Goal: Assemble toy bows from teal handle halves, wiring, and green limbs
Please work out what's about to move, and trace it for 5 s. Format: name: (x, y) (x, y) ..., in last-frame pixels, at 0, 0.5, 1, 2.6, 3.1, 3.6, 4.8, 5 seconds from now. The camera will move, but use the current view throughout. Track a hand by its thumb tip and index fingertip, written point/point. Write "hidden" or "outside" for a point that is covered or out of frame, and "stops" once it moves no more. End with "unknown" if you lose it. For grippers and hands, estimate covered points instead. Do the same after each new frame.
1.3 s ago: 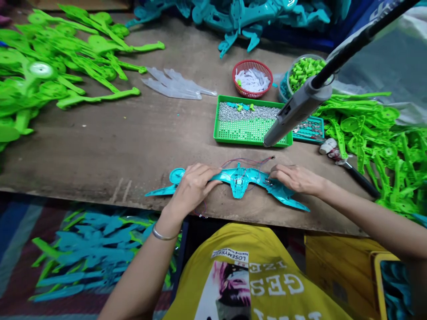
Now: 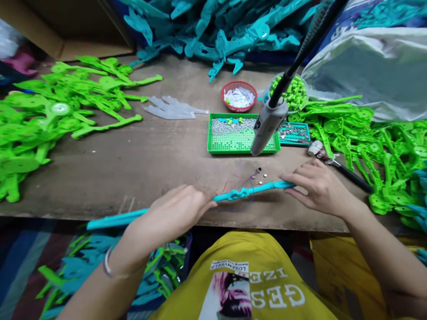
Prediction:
teal bow handle half: (235, 194) (295, 187) outside hidden hidden hidden hidden hidden
silver button battery: (266, 175) (266, 175) (266, 175) (266, 175) (266, 175) (266, 175) (267, 176) (274, 185)
left hand: (216, 201)/(208, 203) (258, 195)/(267, 178) (413, 180)/(419, 124) (257, 207)/(263, 204) (256, 207)/(262, 204) (250, 206)/(252, 197) (230, 199)/(233, 182) (228, 200)/(234, 185)
right hand: (286, 188)/(277, 178) (322, 221)/(349, 228) (335, 194)/(349, 175) unknown

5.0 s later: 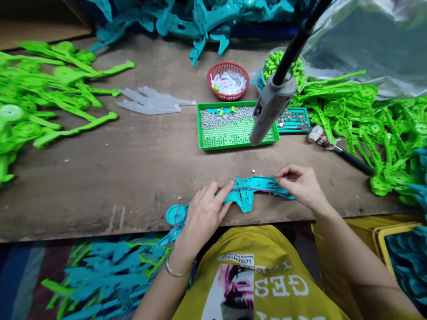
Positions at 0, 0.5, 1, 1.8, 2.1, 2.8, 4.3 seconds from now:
teal bow handle half: (244, 193) (244, 200) (232, 211) (232, 211) (229, 211) (228, 210) (247, 196)
thin LED wire harness: (242, 188) (243, 197) (234, 207) (232, 207) (231, 207) (228, 205) (245, 192)
silver button battery: (261, 176) (261, 176) (260, 175) (259, 193) hidden hidden hidden
left hand: (229, 199)/(233, 182) (231, 212)/(233, 191) (219, 224)/(219, 203) (216, 224)/(218, 203) (215, 223)/(216, 203) (214, 221)/(215, 200) (235, 204)/(235, 187)
right hand: (276, 179)/(275, 178) (275, 187)/(277, 187) (266, 179)/(260, 180) (262, 195)/(257, 196) (257, 193)/(255, 196) (259, 172)/(250, 174) (275, 188)/(271, 187)

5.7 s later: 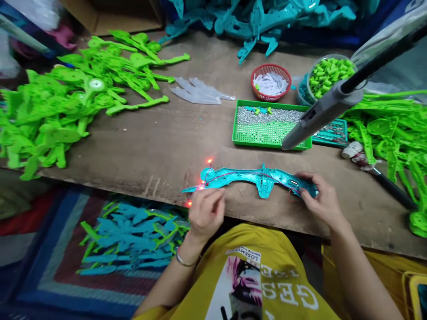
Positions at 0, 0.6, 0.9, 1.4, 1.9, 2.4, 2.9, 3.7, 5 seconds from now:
thin LED wire harness: (247, 173) (250, 172) (249, 172) (250, 172) (246, 172) (235, 174) (212, 180) (245, 173) (286, 187)
left hand: (221, 196)/(223, 191) (226, 196)/(218, 186) (301, 204)/(309, 195) (303, 190)/(301, 196) (301, 199)/(298, 200) (196, 196)/(192, 190) (188, 189)/(192, 188) (183, 180)/(185, 174) (190, 152)/(214, 153)
right hand: (302, 189)/(296, 176) (322, 204)/(315, 197) (318, 199)/(312, 197) (309, 198)/(305, 191) (304, 204)/(303, 199) (256, 209)/(256, 203) (212, 178)/(210, 181) (279, 171)/(279, 169) unknown

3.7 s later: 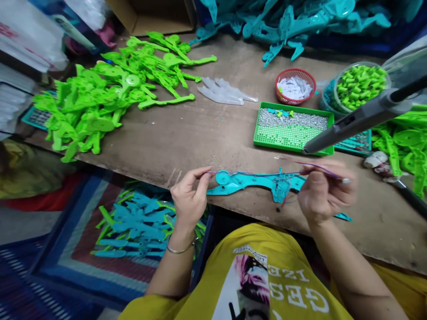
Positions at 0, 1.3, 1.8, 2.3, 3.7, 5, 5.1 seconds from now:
thin LED wire harness: (274, 172) (320, 188) (331, 195) (425, 217) (356, 196) (331, 220) (325, 219)
left hand: (209, 174)/(211, 169) (232, 147)/(251, 150) (218, 152)/(234, 163) outside (314, 183)/(314, 189) (280, 193)/(285, 194) (293, 201)/(300, 203)

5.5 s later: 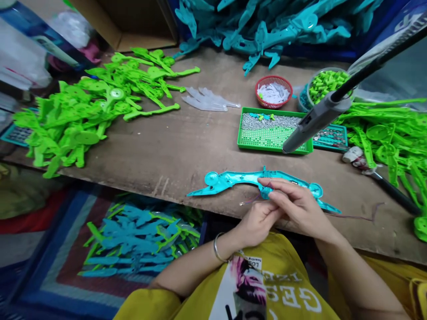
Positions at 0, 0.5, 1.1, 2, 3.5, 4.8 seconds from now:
thin LED wire harness: (327, 214) (281, 216) (272, 192) (286, 202) (293, 207) (285, 205)
left hand: (285, 208)/(293, 215) (265, 193)/(272, 186) (252, 179)/(253, 178) (253, 196)/(249, 187) (264, 181)/(263, 184) (260, 184)/(259, 187)
right hand: (272, 195)/(262, 188) (263, 203)/(266, 218) (266, 190)/(267, 185) (286, 181)/(281, 184) (290, 186)/(287, 188) (279, 183)/(276, 184)

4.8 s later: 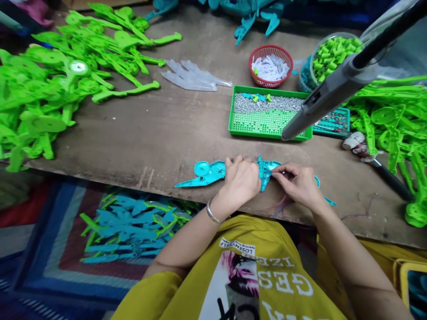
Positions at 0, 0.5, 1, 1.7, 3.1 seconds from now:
thin LED wire harness: (280, 196) (278, 195) (279, 193) (277, 195) (271, 173)
left hand: (254, 174)/(254, 178) (245, 171)/(253, 169) (234, 168)/(239, 170) (235, 176)/(241, 175) (188, 159)/(189, 154)
right hand: (275, 173)/(271, 174) (270, 175)/(268, 174) (275, 173)/(273, 163) (269, 175)/(264, 161) (282, 199)/(281, 199)

